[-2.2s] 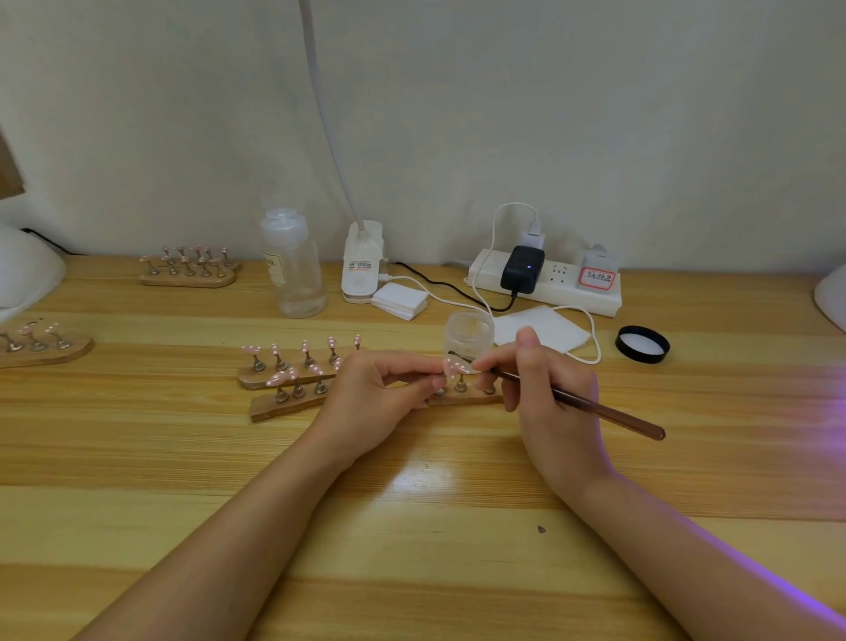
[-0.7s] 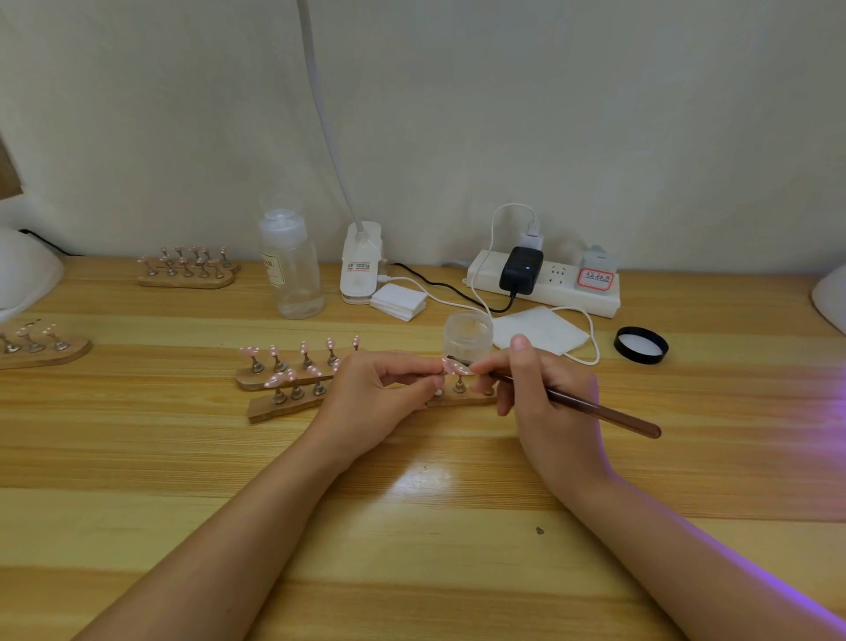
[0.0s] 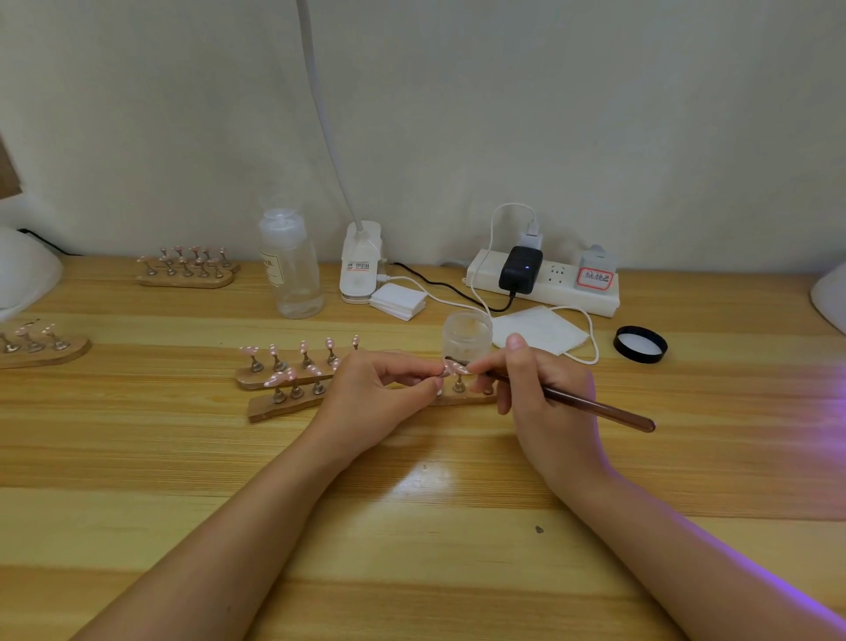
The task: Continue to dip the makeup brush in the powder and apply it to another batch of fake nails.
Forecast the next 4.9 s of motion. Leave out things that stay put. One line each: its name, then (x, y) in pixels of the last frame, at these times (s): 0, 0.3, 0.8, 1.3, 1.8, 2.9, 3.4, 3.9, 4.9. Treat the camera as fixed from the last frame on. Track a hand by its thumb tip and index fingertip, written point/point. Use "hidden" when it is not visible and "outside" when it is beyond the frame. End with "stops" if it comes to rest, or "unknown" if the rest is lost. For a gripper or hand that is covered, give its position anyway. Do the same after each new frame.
brown nail brush: (551, 393) (554, 398) (548, 394) (575, 403) (560, 400) (557, 407) (550, 402) stops
right hand: (509, 335)/(466, 367) (506, 344)/(466, 381) (504, 337)/(462, 368) (524, 346)/(482, 390) (513, 345)/(470, 382) (508, 351)/(464, 388) (504, 347)/(462, 379) (500, 344)/(464, 377) (505, 348)/(463, 385)

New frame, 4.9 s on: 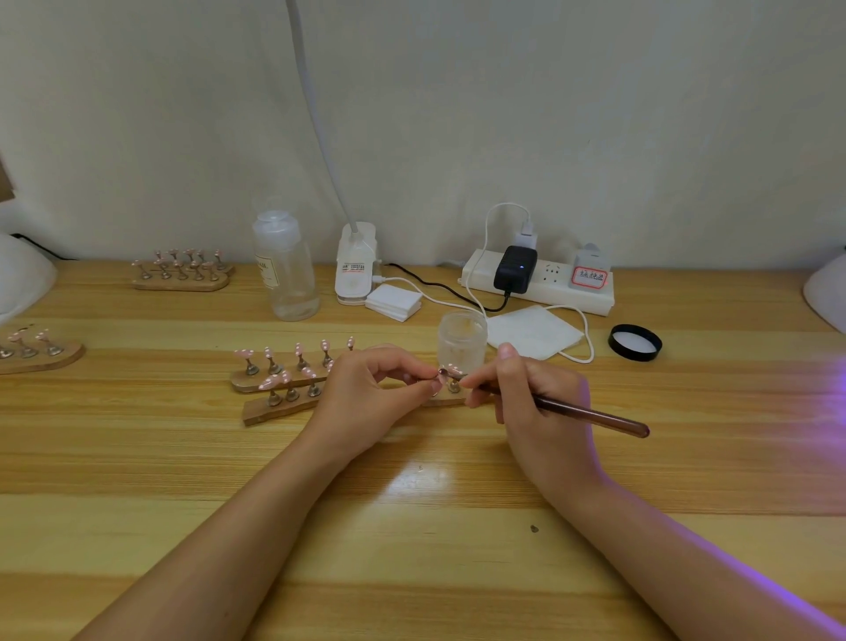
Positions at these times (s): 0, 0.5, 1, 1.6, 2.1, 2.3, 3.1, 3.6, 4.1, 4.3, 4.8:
brown nail brush: (545, 403) (544, 397) (561, 405) (581, 386) (583, 385) (585, 386) (610, 378) (607, 379) (601, 378) (605, 360) (501, 274)
pink fake nail on metal peg: (440, 377) (443, 378) (441, 376) (431, 360) (434, 376) (433, 376) (438, 395) stops
pink fake nail on metal peg: (453, 381) (453, 381) (453, 381) (453, 381) (453, 381) (453, 381) (453, 381) (468, 391) (453, 363) (452, 350) (451, 344)
wooden nail holder strip: (472, 399) (472, 399) (472, 399) (472, 399) (472, 399) (472, 399) (491, 414) stops
left hand: (441, 386)/(442, 375) (443, 385)/(444, 376) (443, 383)/(444, 375) (436, 372)/(438, 360) (440, 382)/(440, 381) (440, 383)/(437, 383) (482, 408)/(472, 379) (476, 401)/(474, 399) (462, 370)/(464, 357) (460, 363)/(463, 343) (459, 358)/(465, 339)
right hand: (499, 348)/(457, 385) (506, 343)/(462, 373) (510, 349)/(468, 391) (552, 326)/(498, 352) (549, 324)/(499, 354) (550, 323)/(501, 352) (581, 317)/(528, 340) (577, 320)/(525, 343) (553, 315)/(523, 340) (546, 301)/(539, 322) (450, 261)/(479, 293)

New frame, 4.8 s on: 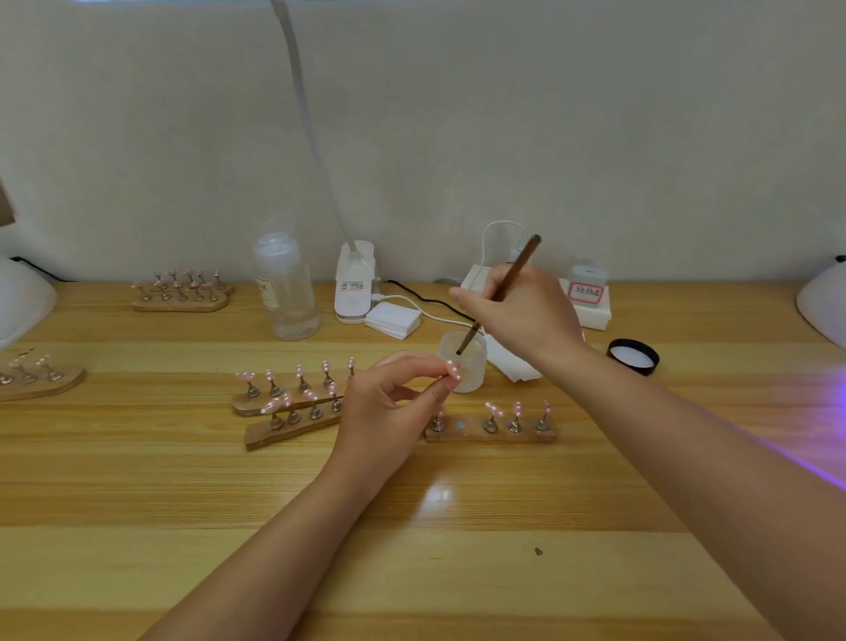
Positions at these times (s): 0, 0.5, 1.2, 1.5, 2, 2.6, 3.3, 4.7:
brown nail brush: (498, 295) (510, 285) (573, 278) (589, 345) (566, 391) (582, 401) (567, 402) (566, 399)
right hand: (448, 282)/(478, 314) (485, 278)/(486, 304) (540, 256)/(544, 290) (533, 288)/(499, 322) (502, 332)/(475, 363) (527, 336)/(485, 381) (515, 336)/(472, 381) (502, 336)/(473, 375)

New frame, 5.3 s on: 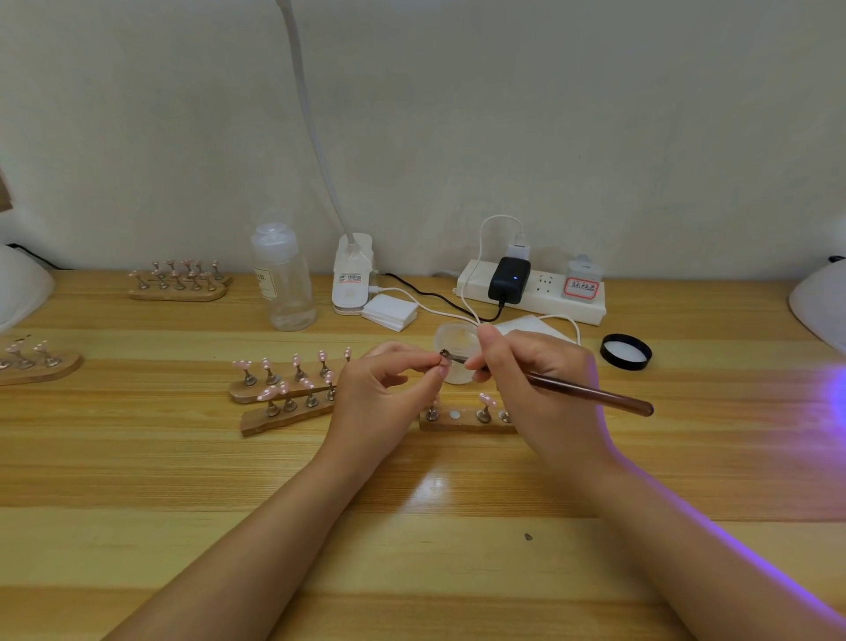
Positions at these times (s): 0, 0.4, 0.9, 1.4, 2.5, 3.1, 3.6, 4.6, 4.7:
brown nail brush: (547, 382) (560, 376) (567, 377) (549, 380) (575, 369) (571, 370) (569, 373) (549, 392) (555, 391)
right hand: (485, 325)/(459, 356) (499, 317)/(471, 353) (495, 320)/(475, 369) (485, 324)/(459, 360) (507, 314)/(482, 355) (503, 320)/(480, 365) (509, 319)/(479, 353) (488, 334)/(461, 373) (496, 332)/(468, 374)

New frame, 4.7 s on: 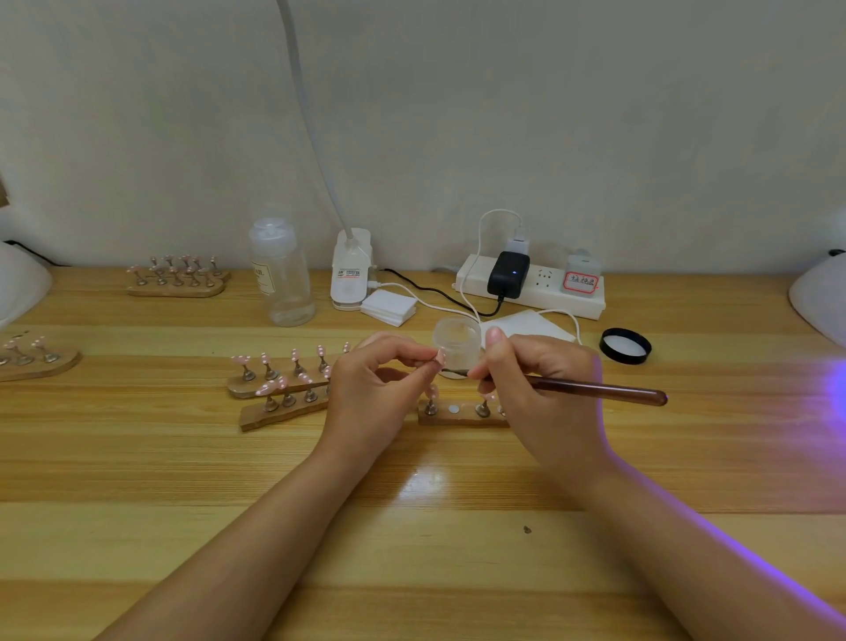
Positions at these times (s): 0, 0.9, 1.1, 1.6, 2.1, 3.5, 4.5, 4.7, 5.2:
brown nail brush: (554, 385) (542, 384) (541, 389) (545, 380) (567, 376) (549, 378) (619, 364) stops
pink fake nail on metal peg: (440, 357) (439, 358) (439, 360) (439, 358) (435, 352) (440, 353) (463, 395) (463, 398) (444, 398)
left hand: (444, 363)/(447, 352) (445, 362)/(447, 353) (443, 364)/(444, 354) (444, 361)/(445, 353) (442, 358)/(441, 344) (441, 359)/(448, 346) (468, 402)/(468, 393) (467, 407)/(468, 382) (482, 420)/(472, 374)
right hand: (495, 326)/(467, 368) (490, 325)/(470, 366) (485, 328)/(467, 374) (491, 320)/(467, 358) (510, 318)/(476, 352) (488, 319)/(464, 358) (576, 311)/(545, 344) stops

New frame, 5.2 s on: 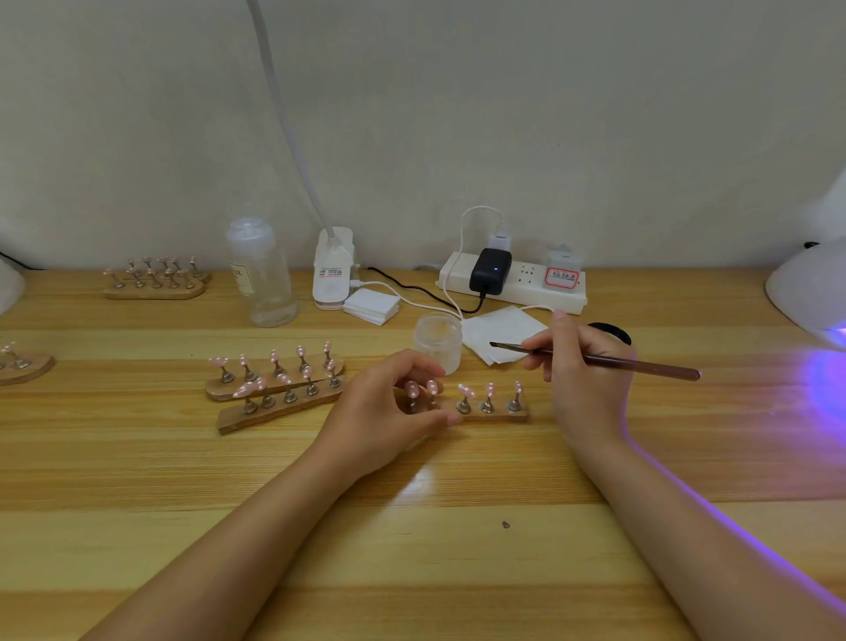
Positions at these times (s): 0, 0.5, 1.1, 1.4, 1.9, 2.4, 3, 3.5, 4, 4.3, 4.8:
brown nail brush: (595, 359) (594, 359) (594, 358) (593, 358) (581, 361) (580, 362) (562, 314) (448, 292) (507, 271) (524, 271) (532, 303)
pink fake nail on metal peg: (464, 398) (464, 398) (452, 399) (453, 402) (453, 402) (431, 358) (409, 347) stops
left hand: (462, 417)/(450, 371) (456, 412)/(446, 383) (460, 406)/(462, 402) (456, 407)/(462, 401) (456, 405)/(462, 399) (433, 366)/(438, 357) (419, 360)/(425, 343) (416, 355)/(422, 339) (418, 357)/(425, 337) stops
right hand: (554, 308)/(523, 342) (553, 308)/(524, 341) (555, 310)/(524, 342) (553, 310)/(523, 342) (542, 310)/(511, 341) (539, 309)/(510, 343) (495, 269)/(496, 299) (410, 299)/(435, 311) (467, 270)/(482, 285) (484, 265)/(498, 282) (485, 252)/(458, 290)

